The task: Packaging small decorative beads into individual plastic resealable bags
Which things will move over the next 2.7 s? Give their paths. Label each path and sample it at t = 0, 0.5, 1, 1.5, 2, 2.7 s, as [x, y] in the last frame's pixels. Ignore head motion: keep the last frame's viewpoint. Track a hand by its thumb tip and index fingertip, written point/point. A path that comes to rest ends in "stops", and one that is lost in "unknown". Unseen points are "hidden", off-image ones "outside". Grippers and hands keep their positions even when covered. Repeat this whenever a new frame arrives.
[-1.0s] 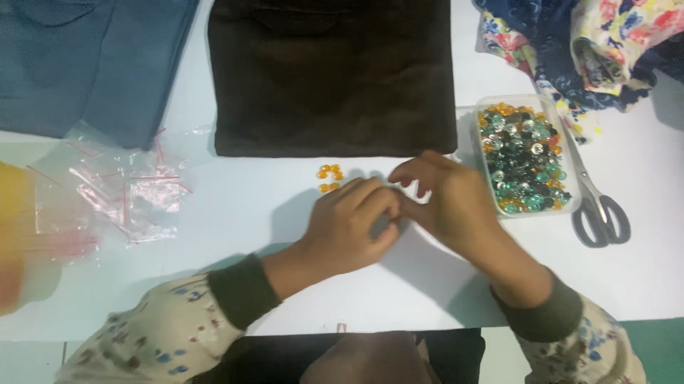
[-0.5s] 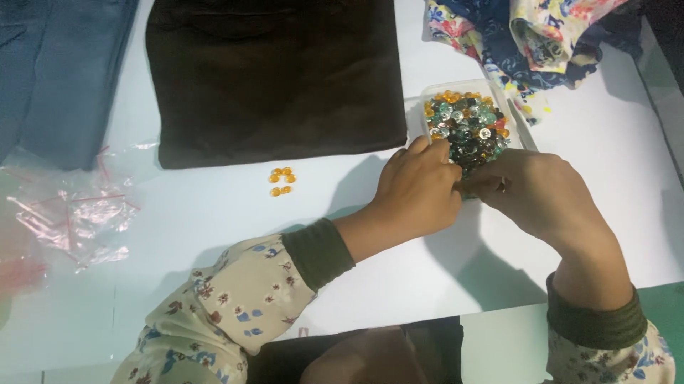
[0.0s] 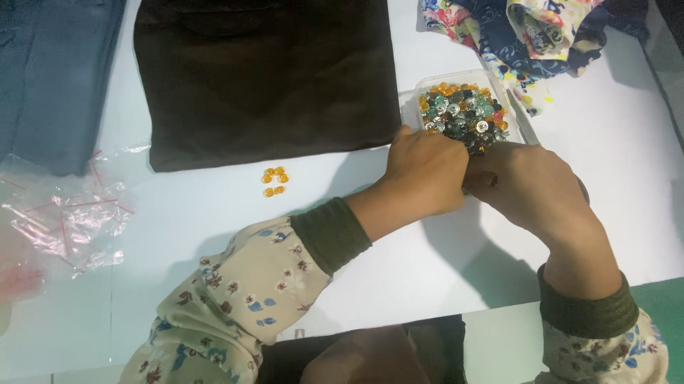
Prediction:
small orange bead: hidden hidden [440, 170] [264, 213] [262, 205] hidden
small orange bead: hidden hidden hidden [288, 196] [274, 206] hidden
left hand: [440, 185]/[444, 186] [446, 173]/[439, 168] [438, 168]/[426, 169] [260, 222]/[256, 215] [258, 209]/[252, 203] [83, 251]/[85, 246]
right hand: [478, 186]/[468, 189] [476, 189]/[465, 181] [467, 185]/[462, 175] [289, 202]/[287, 193] [282, 206]/[277, 199] [124, 231]/[113, 232]

